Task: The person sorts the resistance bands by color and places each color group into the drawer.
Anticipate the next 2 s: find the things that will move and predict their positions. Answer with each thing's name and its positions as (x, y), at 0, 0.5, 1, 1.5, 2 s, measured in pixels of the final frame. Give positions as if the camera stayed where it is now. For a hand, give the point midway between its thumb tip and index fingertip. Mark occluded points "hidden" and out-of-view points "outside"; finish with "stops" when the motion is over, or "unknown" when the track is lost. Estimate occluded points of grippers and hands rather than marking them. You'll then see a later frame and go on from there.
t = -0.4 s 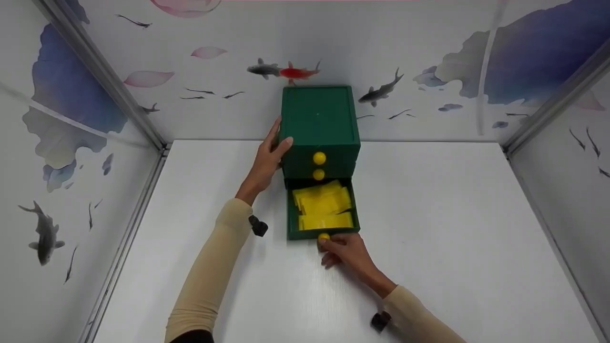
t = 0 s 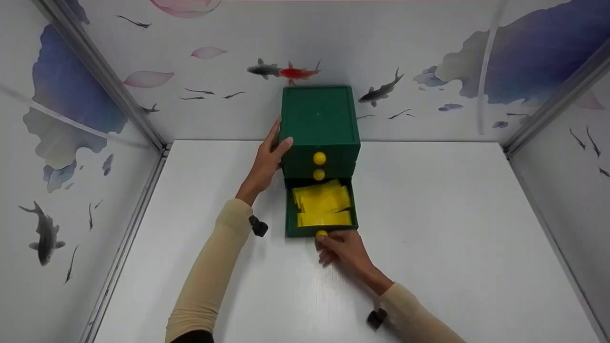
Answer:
green drawer with yellow knob and yellow bands: (321, 211) (319, 202) (318, 195) (317, 189) (317, 185)
right hand: (323, 240) (319, 226) (319, 207) (319, 196) (320, 192)

